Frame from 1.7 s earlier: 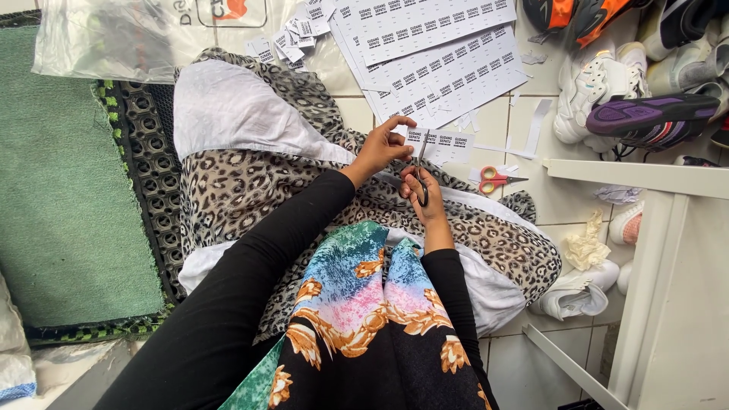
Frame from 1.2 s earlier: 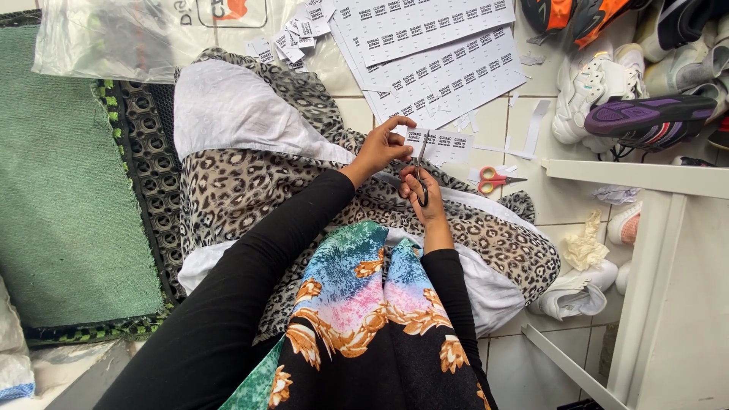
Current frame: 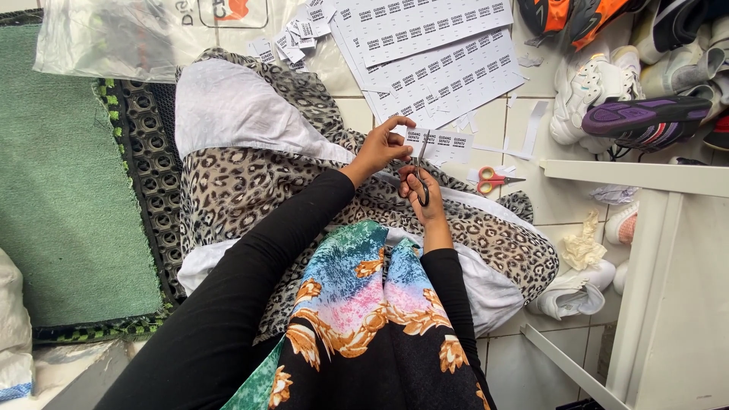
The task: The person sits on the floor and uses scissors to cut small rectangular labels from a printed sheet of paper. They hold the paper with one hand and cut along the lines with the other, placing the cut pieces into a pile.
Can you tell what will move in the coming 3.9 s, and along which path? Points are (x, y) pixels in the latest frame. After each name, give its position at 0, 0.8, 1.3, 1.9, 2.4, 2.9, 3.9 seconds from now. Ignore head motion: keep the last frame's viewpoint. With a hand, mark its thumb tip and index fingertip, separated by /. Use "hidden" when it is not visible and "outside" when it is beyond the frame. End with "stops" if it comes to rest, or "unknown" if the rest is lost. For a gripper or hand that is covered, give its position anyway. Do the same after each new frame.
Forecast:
black-handled scissors: (419, 169) (418, 168) (419, 169) (420, 168) (419, 169) (424, 169) (439, 166)
white paper strip of printed labels: (444, 146) (442, 144) (442, 150) (441, 155) (439, 157) (431, 155) (431, 155)
small single printed label: hidden hidden hidden hidden (414, 152) (404, 133) (292, 22)
left hand: (410, 149)/(413, 123) (410, 148)/(414, 122) (412, 154)/(416, 129) (413, 159)/(418, 132) (413, 162)/(418, 137) (399, 141)/(405, 118) (398, 130)/(406, 104)
right hand: (409, 173)/(403, 169) (407, 173)/(403, 171) (408, 171)/(404, 171) (409, 169)/(406, 172) (409, 168)/(406, 172) (411, 169)/(408, 170) (421, 164)/(423, 166)

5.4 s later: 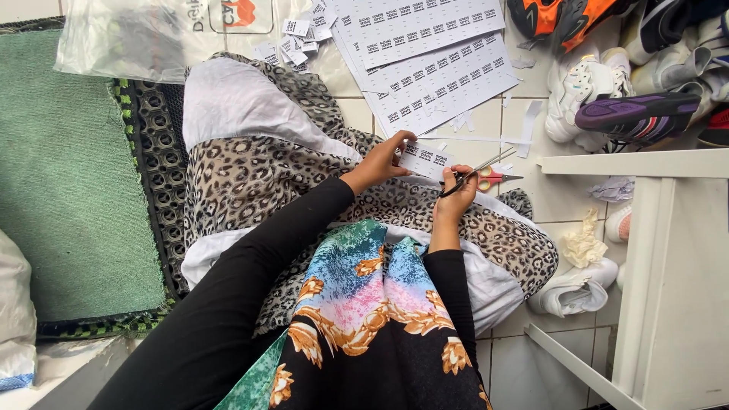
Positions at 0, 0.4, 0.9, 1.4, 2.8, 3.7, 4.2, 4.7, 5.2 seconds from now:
black-handled scissors: (469, 174) (441, 169) (418, 170) stops
white paper strip of printed labels: (424, 161) (406, 135) (398, 134) (399, 138) stops
left hand: (407, 174)/(415, 139) (397, 140)/(393, 122) (397, 140)/(390, 126) (401, 141)/(390, 129) (404, 144)/(391, 131) stops
right hand: (447, 166)/(461, 169) (420, 168)/(429, 165) (404, 176)/(404, 170) stops

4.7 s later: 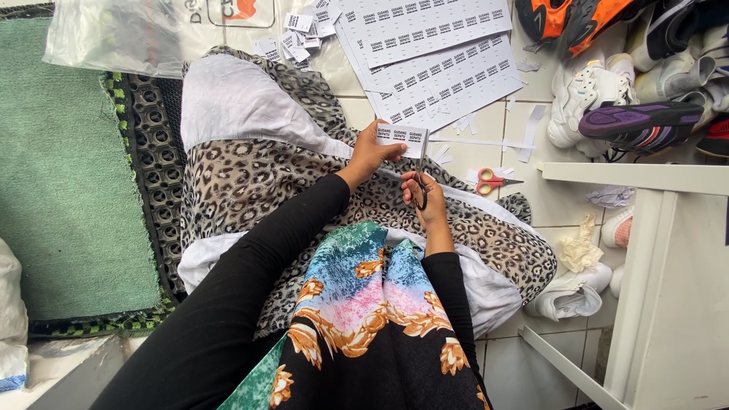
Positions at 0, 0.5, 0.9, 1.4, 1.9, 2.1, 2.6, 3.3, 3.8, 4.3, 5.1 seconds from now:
white paper strip of printed labels: (401, 140) (403, 143) (405, 147) (407, 150) (408, 150) (407, 150) (405, 135) (419, 142) stops

